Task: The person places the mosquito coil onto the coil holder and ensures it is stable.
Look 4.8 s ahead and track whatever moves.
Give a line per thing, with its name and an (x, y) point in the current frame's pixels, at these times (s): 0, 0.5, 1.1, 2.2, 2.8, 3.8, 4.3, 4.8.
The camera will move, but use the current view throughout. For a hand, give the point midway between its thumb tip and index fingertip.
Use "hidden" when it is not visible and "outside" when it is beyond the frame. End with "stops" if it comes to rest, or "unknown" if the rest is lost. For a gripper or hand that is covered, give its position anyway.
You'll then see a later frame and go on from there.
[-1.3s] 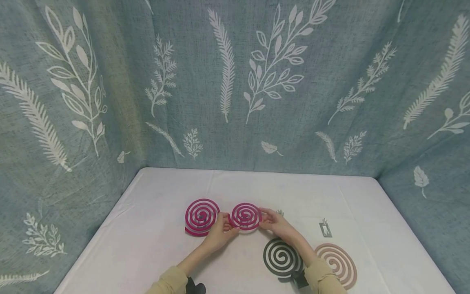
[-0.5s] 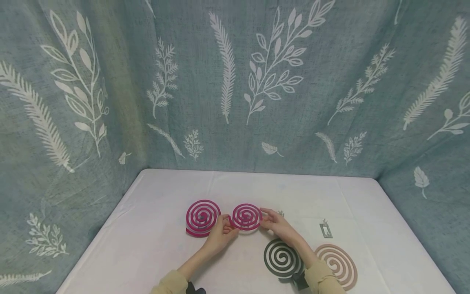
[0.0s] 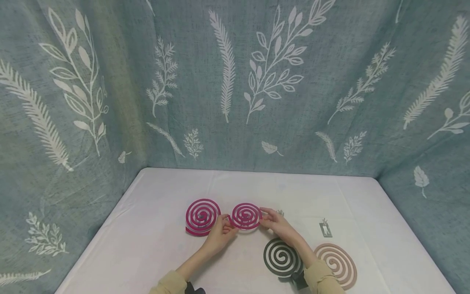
left hand: (224, 219) (224, 221) (221, 221) (244, 236) (255, 250) (258, 246) stops
right hand: (249, 212) (251, 211) (254, 211) (276, 229) (288, 243) (288, 249) stops

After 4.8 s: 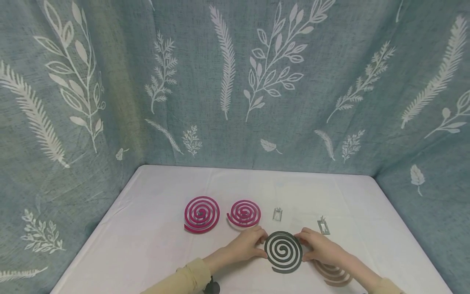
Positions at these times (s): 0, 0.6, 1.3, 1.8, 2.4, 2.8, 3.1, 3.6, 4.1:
dark green mosquito coil: (283, 251) (282, 249) (283, 235) (284, 218) (285, 203) (286, 200) (286, 199) (285, 201) (283, 205)
left hand: (258, 245) (258, 241) (258, 223) (257, 208) (258, 198) (261, 199) (262, 198) (262, 201) (260, 205)
right hand: (284, 246) (283, 245) (287, 231) (291, 215) (292, 203) (292, 202) (290, 204) (289, 205) (285, 209)

